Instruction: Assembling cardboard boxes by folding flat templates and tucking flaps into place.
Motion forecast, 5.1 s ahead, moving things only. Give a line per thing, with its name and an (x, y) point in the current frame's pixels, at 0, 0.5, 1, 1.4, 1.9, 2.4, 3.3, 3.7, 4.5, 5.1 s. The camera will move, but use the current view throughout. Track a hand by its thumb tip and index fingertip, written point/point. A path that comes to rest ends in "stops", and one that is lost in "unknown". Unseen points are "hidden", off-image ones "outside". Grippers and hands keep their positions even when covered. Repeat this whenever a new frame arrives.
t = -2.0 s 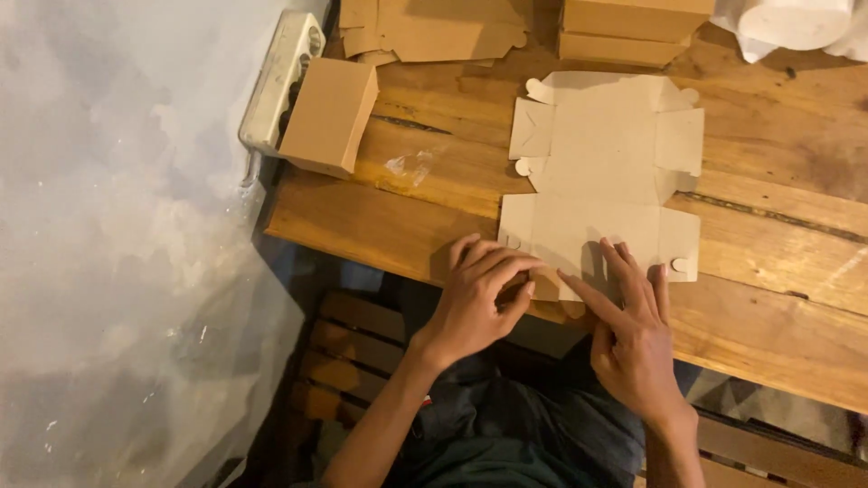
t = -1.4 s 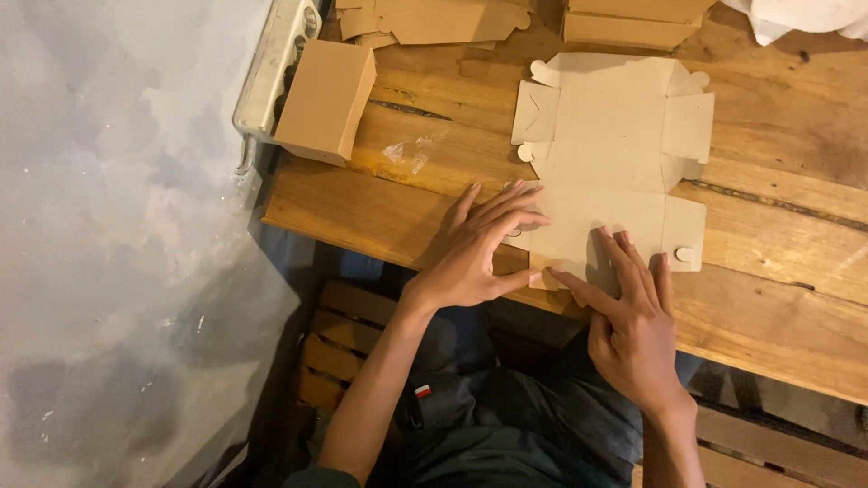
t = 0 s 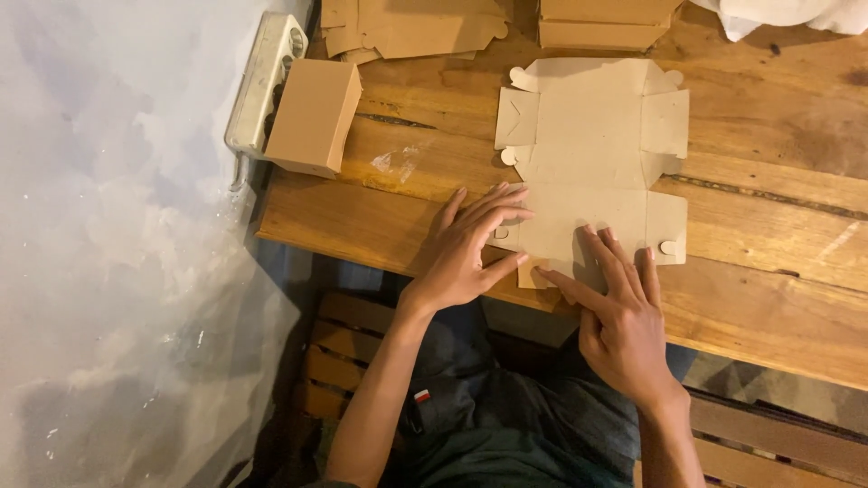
flat die-cut cardboard box template: (587, 168) (590, 171) (600, 189) (598, 188) (594, 187) (596, 185) (595, 186) (596, 186) (602, 185) (602, 170)
left hand: (528, 256)/(533, 219) (532, 273)/(535, 222) (525, 282)/(539, 234) (529, 283)/(539, 229) (525, 282)/(538, 234) (524, 264)/(537, 230) (523, 260)/(533, 231) (525, 283)/(537, 239) (530, 261)/(516, 256) (587, 292)/(547, 237)
right hand: (597, 304)/(541, 268) (598, 302)/(543, 269) (599, 316)/(545, 277) (597, 318)/(547, 278) (598, 315)/(546, 277) (596, 317)/(545, 276) (598, 318)/(545, 277) (599, 317)/(545, 277) (676, 279)/(691, 268) (626, 277)/(650, 267)

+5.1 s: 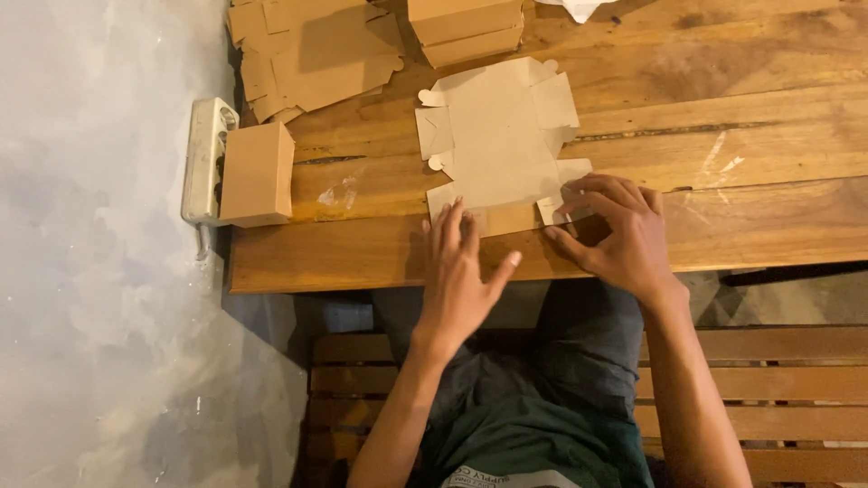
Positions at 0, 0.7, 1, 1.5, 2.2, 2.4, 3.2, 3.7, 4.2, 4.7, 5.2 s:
flat die-cut cardboard box template: (500, 149) (501, 169) stops
left hand: (519, 250)/(478, 218) (559, 307)/(527, 244) (563, 304)/(528, 241) (557, 304)/(528, 242) (552, 302)/(527, 240) (551, 303)/(527, 241) (548, 303)/(527, 239) (548, 304)/(527, 240) (502, 287)/(477, 222) (454, 248)/(456, 207) (453, 243)/(452, 218)
right hand: (552, 231)/(566, 216) (566, 253)/(567, 196) (550, 244)/(573, 172) (547, 244)/(577, 172) (544, 224)/(578, 170) (545, 228)/(577, 172) (542, 229)/(576, 175) (549, 250)/(574, 178) (524, 242)/(496, 214) (517, 251)/(467, 238) (518, 249)/(466, 237)

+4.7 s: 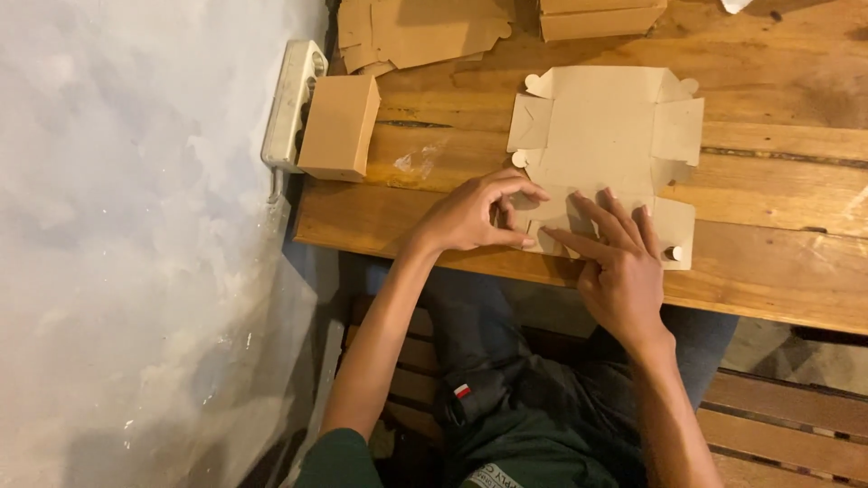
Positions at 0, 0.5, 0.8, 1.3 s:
left hand: (533, 243)/(545, 200) (532, 238)/(536, 209) (530, 245)/(533, 211) (526, 226)/(530, 207)

